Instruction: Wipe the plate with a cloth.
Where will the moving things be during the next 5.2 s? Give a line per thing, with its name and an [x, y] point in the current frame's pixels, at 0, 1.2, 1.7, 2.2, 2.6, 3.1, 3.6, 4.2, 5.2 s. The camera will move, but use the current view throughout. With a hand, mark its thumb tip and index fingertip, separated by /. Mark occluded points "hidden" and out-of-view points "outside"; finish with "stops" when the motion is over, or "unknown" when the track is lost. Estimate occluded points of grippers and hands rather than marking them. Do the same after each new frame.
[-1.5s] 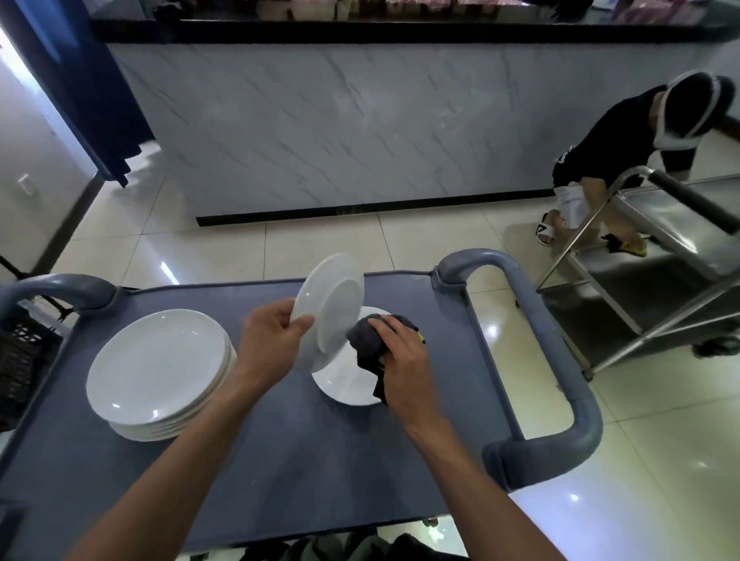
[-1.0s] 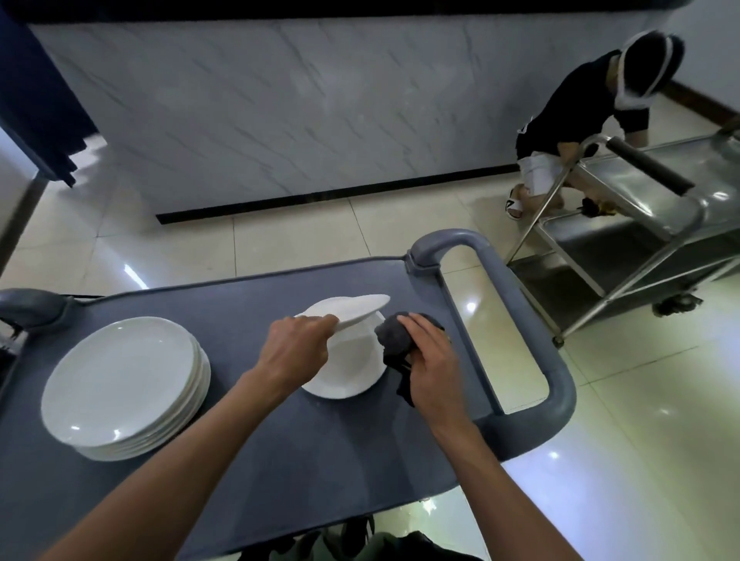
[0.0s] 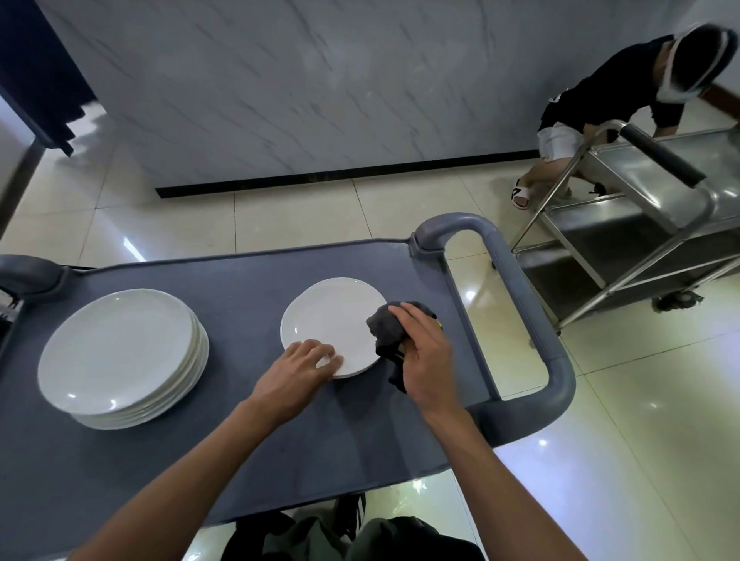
dark gray and yellow cloth: [391, 332] [196, 310] [60, 343] [78, 352] [74, 355] [80, 341] [84, 345] [135, 276] [257, 285]
round white plate: [116, 350] [116, 350] [116, 350] [116, 350] [116, 348] [109, 342] [109, 346] [168, 309] [249, 247]
left hand: [315, 381]/[335, 361] [106, 359]/[114, 342] [56, 384]/[48, 372] [54, 386]/[51, 368] [47, 401]/[55, 374] [50, 382]/[49, 358] [60, 385]/[69, 340] [114, 339]/[115, 294] [208, 287]/[206, 246]
right hand: [410, 333]/[397, 309] [227, 306]/[194, 282] [89, 343]/[44, 324] [84, 369]/[63, 339] [92, 387]/[62, 344] [100, 365]/[69, 341] [105, 356]/[79, 339] [152, 298]/[123, 264] [283, 314]/[250, 277]

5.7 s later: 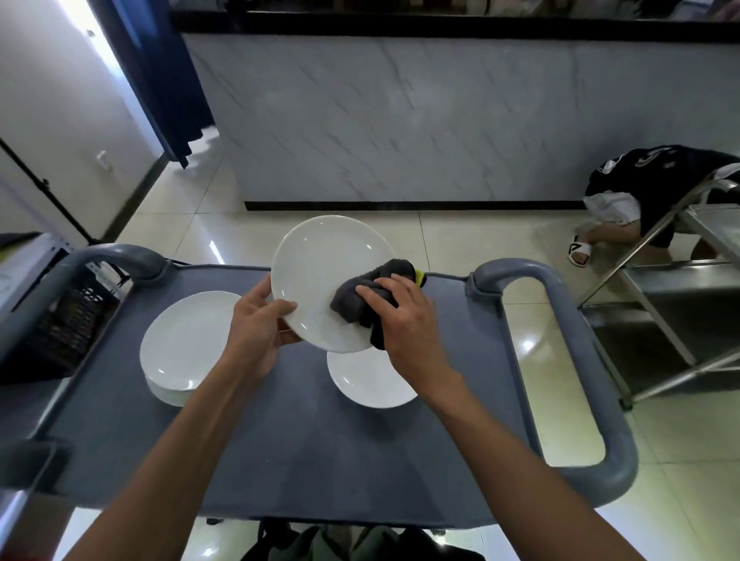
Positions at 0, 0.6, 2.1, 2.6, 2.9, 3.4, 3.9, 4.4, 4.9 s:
dark gray and yellow cloth: [370, 295] [365, 249] [359, 295] [364, 307] [392, 273] [342, 279] [370, 276] [376, 277] [385, 303]
round white plate: [335, 283] [374, 294] [331, 263] [326, 270] [349, 293] [363, 304] [368, 322] [360, 335] [350, 341]
left hand: [293, 306]/[297, 268] [327, 316]/[334, 274] [295, 302]/[286, 256] [284, 302]/[282, 264] [300, 317]/[304, 274] [316, 325]/[325, 282] [321, 340]/[332, 295] [311, 348]/[323, 298] [298, 352]/[316, 306]
right hand: [389, 318]/[367, 287] [376, 264]/[358, 234] [380, 322]/[357, 286] [381, 336]/[360, 303] [406, 291]/[386, 264] [350, 297]/[333, 270] [385, 285]/[369, 260] [391, 275]/[380, 243] [396, 300]/[387, 256]

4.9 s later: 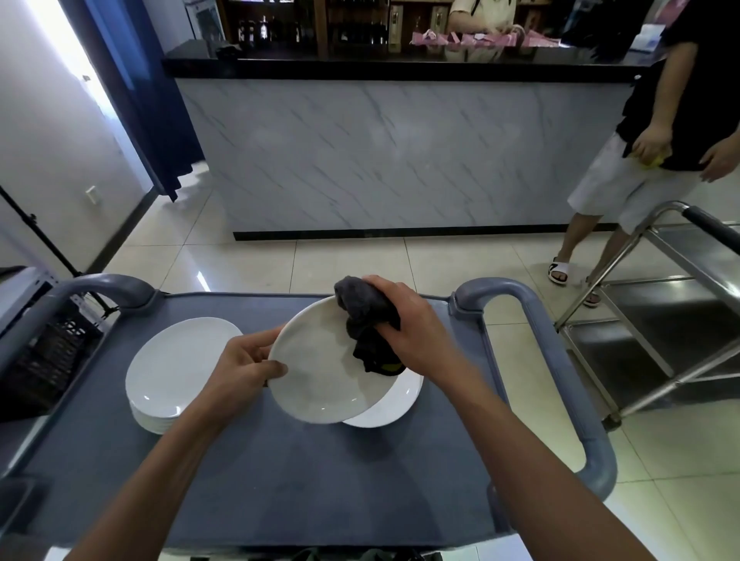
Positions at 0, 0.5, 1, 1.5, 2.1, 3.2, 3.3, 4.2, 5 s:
dark gray and yellow cloth: [368, 320] [366, 309] [351, 330] [343, 368] [339, 358] [346, 298] [336, 292] [356, 270] [323, 293]
round white plate: [335, 359] [331, 334] [307, 338] [307, 350] [312, 332] [342, 323] [343, 322] [316, 286] [310, 247]
left hand: [285, 371]/[302, 325] [287, 351]/[295, 326] [265, 332]/[299, 366] [275, 352]/[287, 350] [278, 337]/[283, 320] [319, 334]/[326, 314] [321, 333]/[327, 312] [280, 301]/[287, 282] [274, 265]/[277, 246]
right hand: [379, 317]/[368, 276] [394, 315]/[375, 278] [380, 320]/[362, 295] [367, 351]/[342, 335] [358, 358]/[348, 326] [362, 302]/[348, 277] [351, 295]/[337, 274] [373, 268]/[364, 239] [333, 301]/[324, 280]

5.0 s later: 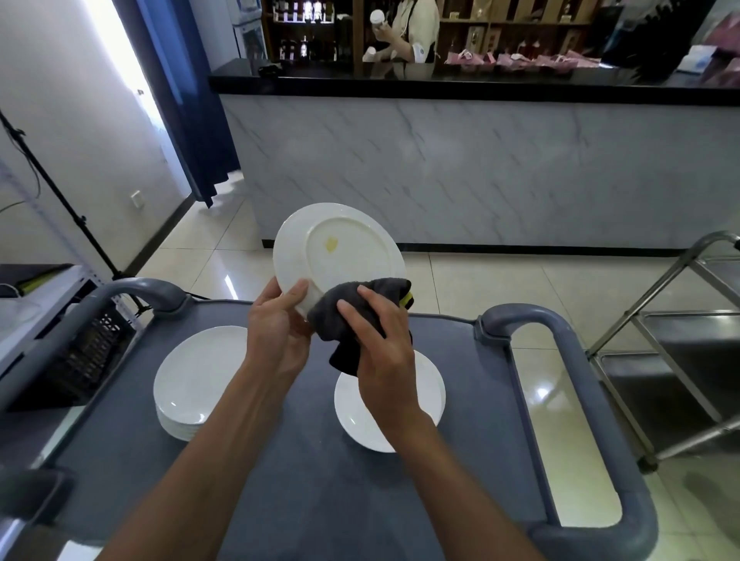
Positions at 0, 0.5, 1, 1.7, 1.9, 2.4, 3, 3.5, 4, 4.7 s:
dark gray and yellow cloth: [349, 315] [401, 293] [380, 261] [356, 289] [390, 307] [438, 345] [460, 386] [451, 394] [435, 405] [389, 391]
round white plate: [339, 266] [349, 281] [355, 306] [347, 326] [343, 325] [378, 333] [393, 359] [390, 378] [385, 392] [382, 395]
left hand: [303, 283]/[306, 264] [307, 294]/[314, 271] [312, 317]/[323, 293] [308, 333]/[319, 309] [302, 333]/[312, 311] [361, 340]/[371, 336] [379, 391]/[398, 383] [373, 429]/[396, 415] [370, 454]/[387, 439] [341, 432]/[351, 413]
right hand: [359, 323]/[351, 301] [423, 303]/[408, 275] [407, 264]/[386, 240] [379, 293]/[358, 272] [417, 312]/[394, 284] [458, 350]/[443, 321] [479, 393]/[466, 368] [470, 400]/[458, 378] [457, 413]/[443, 390] [411, 400]/[397, 377]

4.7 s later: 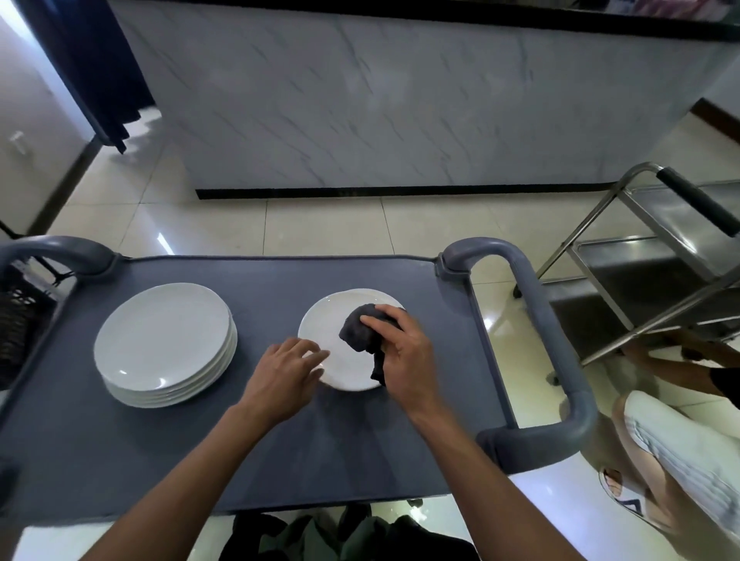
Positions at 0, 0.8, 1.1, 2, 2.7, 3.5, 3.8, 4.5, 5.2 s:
dark gray and yellow cloth: [363, 332] [140, 315] [104, 326] [136, 335] [131, 339] [207, 262] [272, 271] [315, 298] [323, 250]
round white plate: [162, 335] [162, 335] [162, 335] [164, 335] [157, 336] [220, 310] [257, 295] [305, 278] [327, 294]
left hand: [316, 377]/[324, 358] [108, 352]/[98, 342] [109, 359]/[102, 348] [102, 354]/[105, 342] [96, 365]/[116, 337] [166, 336]/[176, 304] [208, 323]/[218, 292] [269, 306]/[262, 265] [290, 318]/[289, 277]
right hand: [385, 337]/[369, 317] [154, 312]/[148, 300] [116, 324]/[114, 315] [154, 362]/[136, 318] [154, 362]/[132, 324] [228, 287]/[203, 254] [289, 295]/[267, 258] [336, 320]/[317, 285] [340, 269]/[323, 239]

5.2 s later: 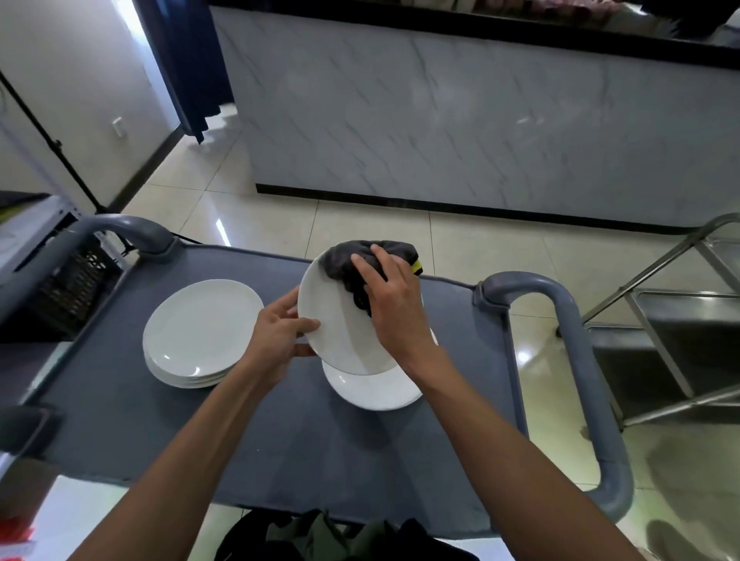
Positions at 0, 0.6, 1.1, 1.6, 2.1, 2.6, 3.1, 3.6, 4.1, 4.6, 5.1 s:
dark gray and yellow cloth: [360, 265] [307, 271] [316, 247] [300, 289] [305, 303] [320, 242] [287, 245] [309, 248] [319, 268] [310, 258] [305, 268]
round white plate: [357, 309] [331, 287] [312, 300] [304, 267] [298, 272] [299, 288] [293, 296] [278, 296] [270, 301] [272, 283] [260, 273]
left hand: [318, 327]/[323, 287] [285, 304]/[295, 264] [265, 309]/[280, 268] [261, 287]/[269, 247] [253, 286]/[263, 251] [259, 296]/[272, 258] [250, 296]/[265, 258] [233, 296]/[255, 255] [233, 292]/[245, 255] [240, 283]/[249, 258] [218, 256]/[255, 301]
right hand: [374, 286]/[362, 255] [316, 295]/[308, 262] [327, 270]/[312, 236] [320, 323]/[296, 279] [324, 334]/[298, 299] [330, 264]/[317, 234] [296, 267]/[286, 236] [321, 260]/[320, 217] [321, 274]/[320, 227] [330, 272]/[320, 234] [337, 276]/[319, 244]

